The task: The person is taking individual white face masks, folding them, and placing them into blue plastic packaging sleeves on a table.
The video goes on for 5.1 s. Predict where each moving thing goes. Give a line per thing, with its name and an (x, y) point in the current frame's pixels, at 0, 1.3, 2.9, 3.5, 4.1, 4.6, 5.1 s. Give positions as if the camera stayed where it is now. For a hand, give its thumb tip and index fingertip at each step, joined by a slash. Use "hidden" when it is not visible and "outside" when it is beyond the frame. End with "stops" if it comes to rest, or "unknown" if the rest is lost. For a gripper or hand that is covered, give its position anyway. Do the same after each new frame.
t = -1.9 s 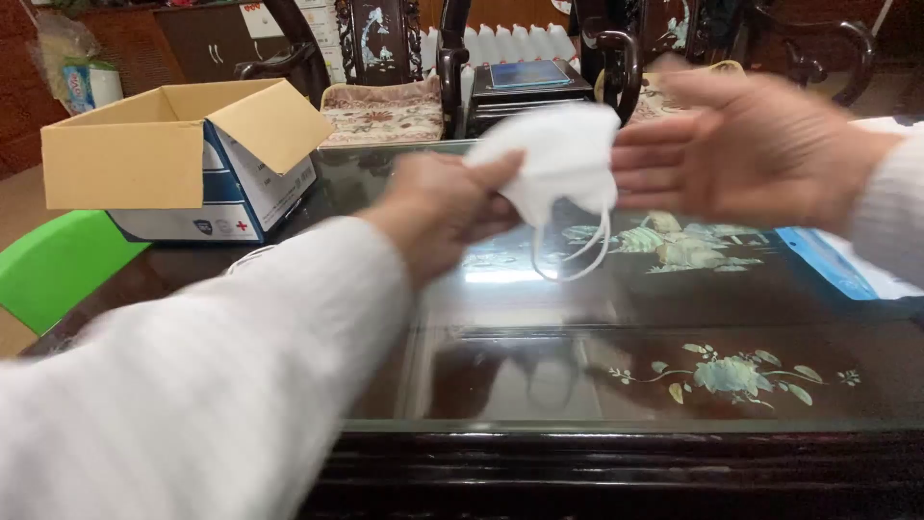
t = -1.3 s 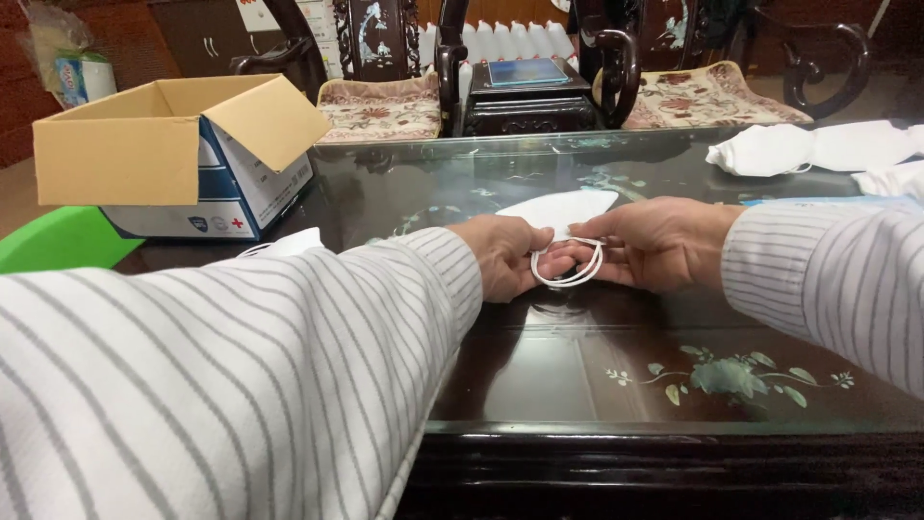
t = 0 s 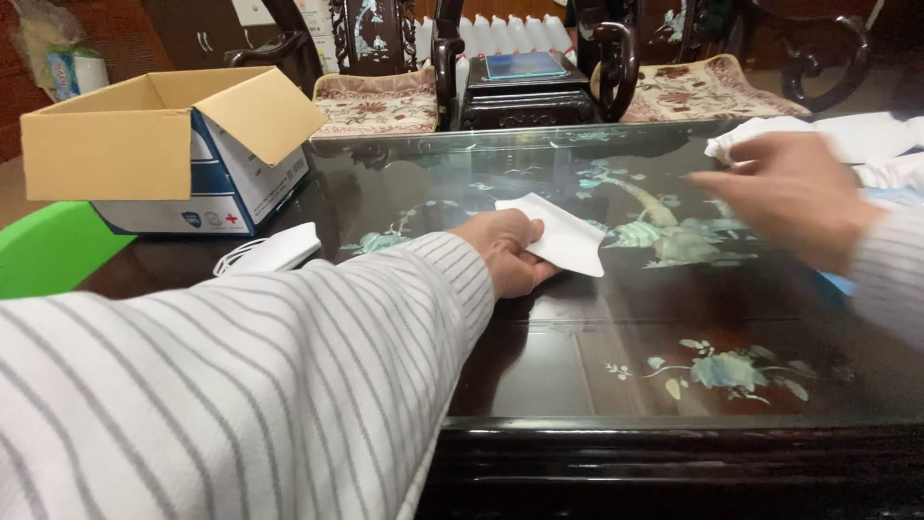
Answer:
white face mask: (277, 251) (277, 251) (277, 251) (277, 251) (276, 251) (545, 126) (555, 204)
blue plastic mask sleeve: (884, 209) (621, 247) (647, 256) (843, 242) (834, 196) stops
left hand: (540, 228)/(538, 218) (553, 215)/(579, 212) (563, 229)/(552, 239) (498, 243)/(507, 237) (278, 278)/(227, 268) (494, 148)/(468, 155) (550, 227)/(546, 242)
right hand: (685, 184)/(714, 172) (626, 181)/(644, 208) (612, 234)/(619, 209) (845, 226)/(860, 233) (846, 220)/(860, 229) (715, 85)/(673, 146) (577, 229)/(569, 240)

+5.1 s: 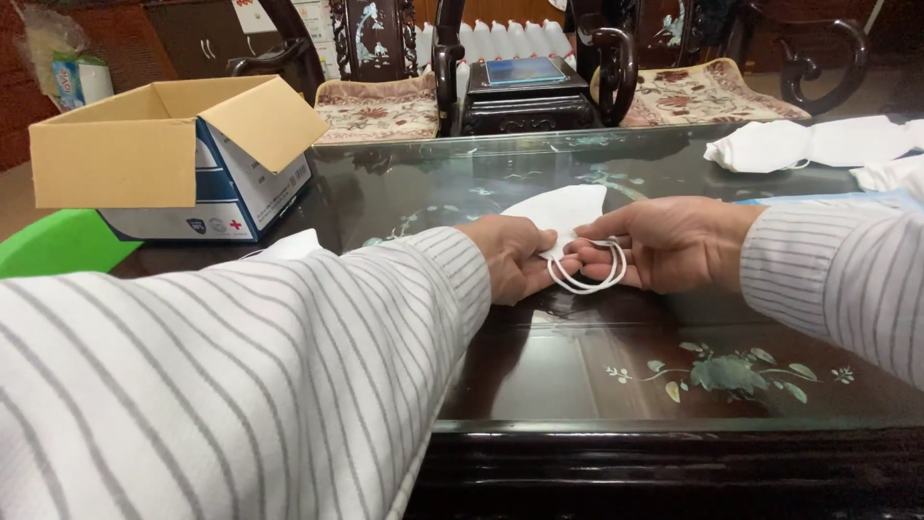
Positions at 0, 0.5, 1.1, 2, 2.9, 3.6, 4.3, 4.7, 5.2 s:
white face mask: (559, 214) (560, 203) (570, 235) (575, 246) (583, 243) hidden hidden hidden hidden
blue plastic mask sleeve: (837, 202) (837, 202) (837, 202) (824, 237) (625, 252) (647, 259) (647, 262) (787, 244) (842, 256)
left hand: (553, 234)/(549, 249) (552, 236)/(547, 248) (517, 211)/(537, 231) (554, 238)/(557, 235) (559, 230)/(573, 214) (636, 246)/(630, 218) (608, 243)/(586, 247) (549, 236)/(543, 235) (325, 249)/(316, 235)
right hand: (580, 237)/(572, 248) (579, 237)/(572, 245) (591, 230)/(583, 234) (798, 245)/(830, 227) (611, 193)/(628, 218) (660, 221)/(659, 190) (636, 246)/(637, 210) (789, 231)/(807, 246) (845, 226)/(853, 231)

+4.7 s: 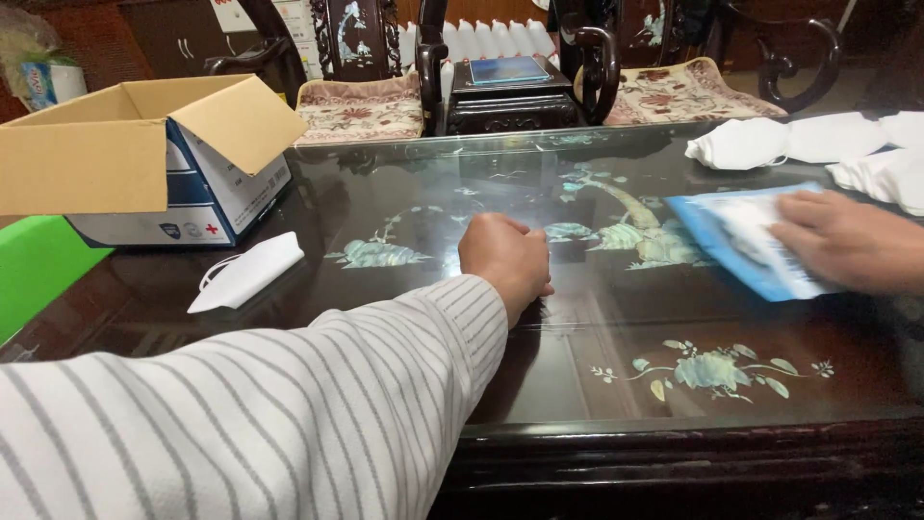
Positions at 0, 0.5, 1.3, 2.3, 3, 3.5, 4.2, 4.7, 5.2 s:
white face mask: (251, 272) (251, 272) (531, 154) (552, 196) (559, 239) (561, 247) (612, 240) (578, 260) hidden
blue plastic mask sleeve: (765, 241) (817, 252) (817, 252) (817, 252) (817, 252) (789, 236) (644, 215) (639, 243) (640, 252)
left hand: (532, 237)/(527, 235) (305, 253)/(296, 239) (498, 169)/(490, 171) (540, 237)/(544, 245) (550, 214)/(543, 213) (544, 231)/(536, 229) (594, 240)/(588, 225) (526, 257)/(536, 238) (572, 163)/(633, 203)
right hand: (768, 228)/(785, 242) (821, 221)/(829, 227) (654, 76)/(611, 155) (574, 237)/(562, 241) (584, 226)/(583, 221) (757, 243)/(794, 221) (653, 200)/(661, 218) (594, 223)/(604, 236) (655, 217)/(654, 193)

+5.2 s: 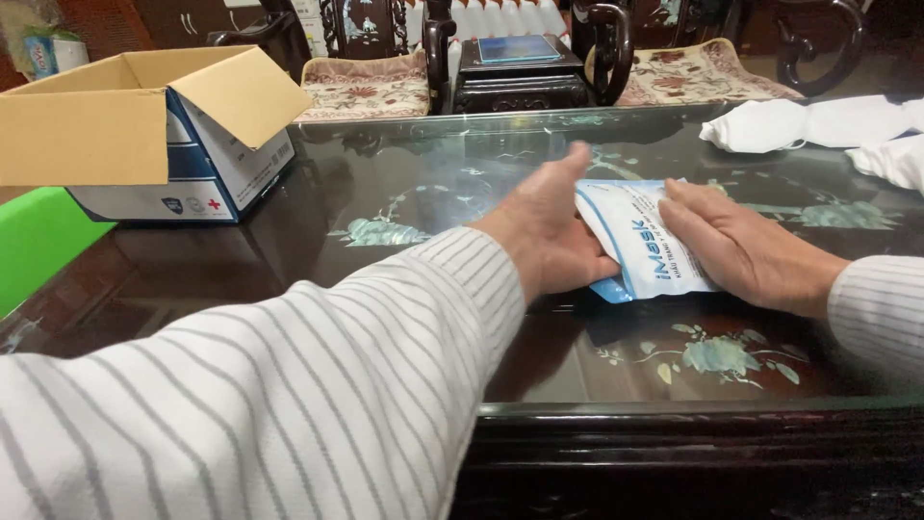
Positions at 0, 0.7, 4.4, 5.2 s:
stack of white face masks: (891, 163) (891, 163) (815, 155) (245, 221)
left hand: (581, 144)/(642, 188) (621, 239)/(623, 234) (469, 198)/(445, 212) (254, 236)/(208, 228)
right hand: (665, 202)/(664, 178) (669, 205)/(665, 176) (769, 132)/(749, 162) (672, 246)/(669, 218)

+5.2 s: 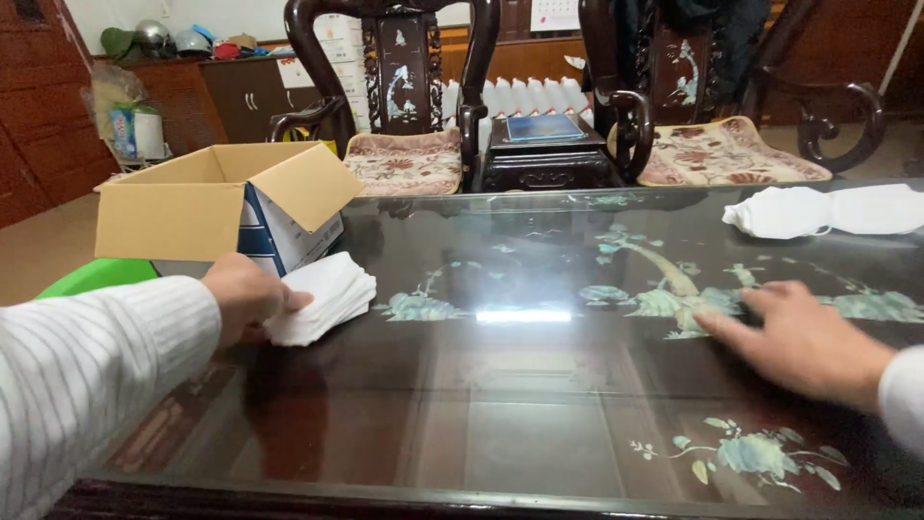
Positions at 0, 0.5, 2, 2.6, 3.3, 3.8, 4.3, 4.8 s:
white face mask: hidden (320, 281) (570, 273) (581, 264) (578, 307) (576, 310) (582, 310) (581, 304)
left hand: (315, 305)/(275, 296) (318, 304)/(269, 307) (560, 281)/(556, 299) (559, 296)/(562, 296) (556, 284)/(549, 299) (553, 293)/(544, 302) (556, 304)/(561, 302) (564, 303)/(566, 301)
right hand: (714, 329)/(708, 300) (730, 340)/(697, 312) (590, 286)/(590, 295) (610, 280)/(599, 296) unknown

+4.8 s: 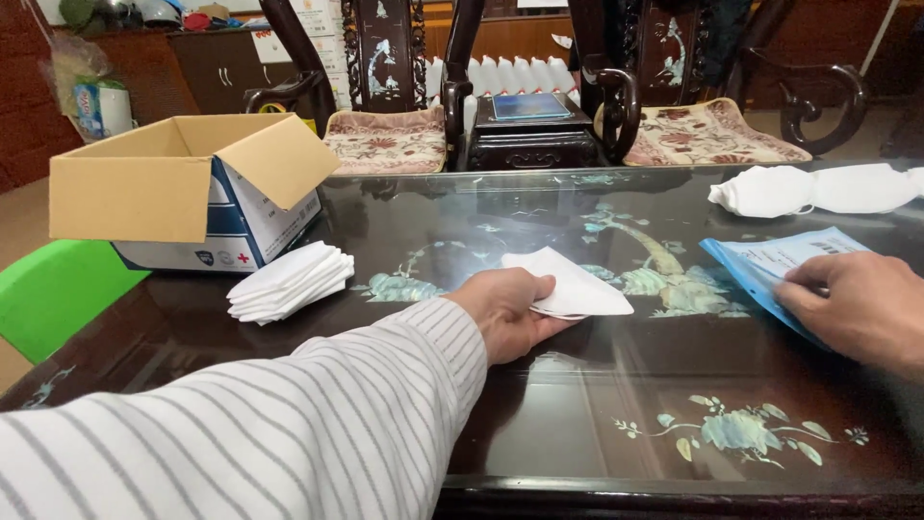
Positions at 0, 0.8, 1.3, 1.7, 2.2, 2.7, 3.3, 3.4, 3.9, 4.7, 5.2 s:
white face mask: (569, 285) (574, 309) hidden hidden hidden hidden hidden hidden hidden hidden hidden
blue plastic mask sleeve: (801, 277) (645, 306) (479, 324) (606, 276) (720, 247) (714, 260) (774, 275) (804, 280) (792, 301) stops
white face mask: hidden hidden hidden hidden hidden hidden hidden hidden (289, 269) (566, 209) (562, 246)
left hand: (552, 283)/(554, 282) (580, 331)/(538, 320) (662, 333)/(674, 308) (643, 313)/(618, 306) (610, 320)/(612, 328) (608, 337)/(607, 336) (445, 237)/(433, 228) (335, 236)/(321, 250) (285, 292)/(250, 278) (538, 198)/(523, 222) (555, 266)/(557, 284)
right hand: (770, 290)/(778, 293) (599, 293)/(598, 315) (667, 269)/(663, 244) (674, 270)/(668, 241) (651, 274)/(648, 273) (652, 281)/(638, 257) (718, 301)/(716, 302) (768, 302)/(773, 304) (784, 283)/(796, 267) (583, 213)/(564, 215) (581, 270)/(580, 280)

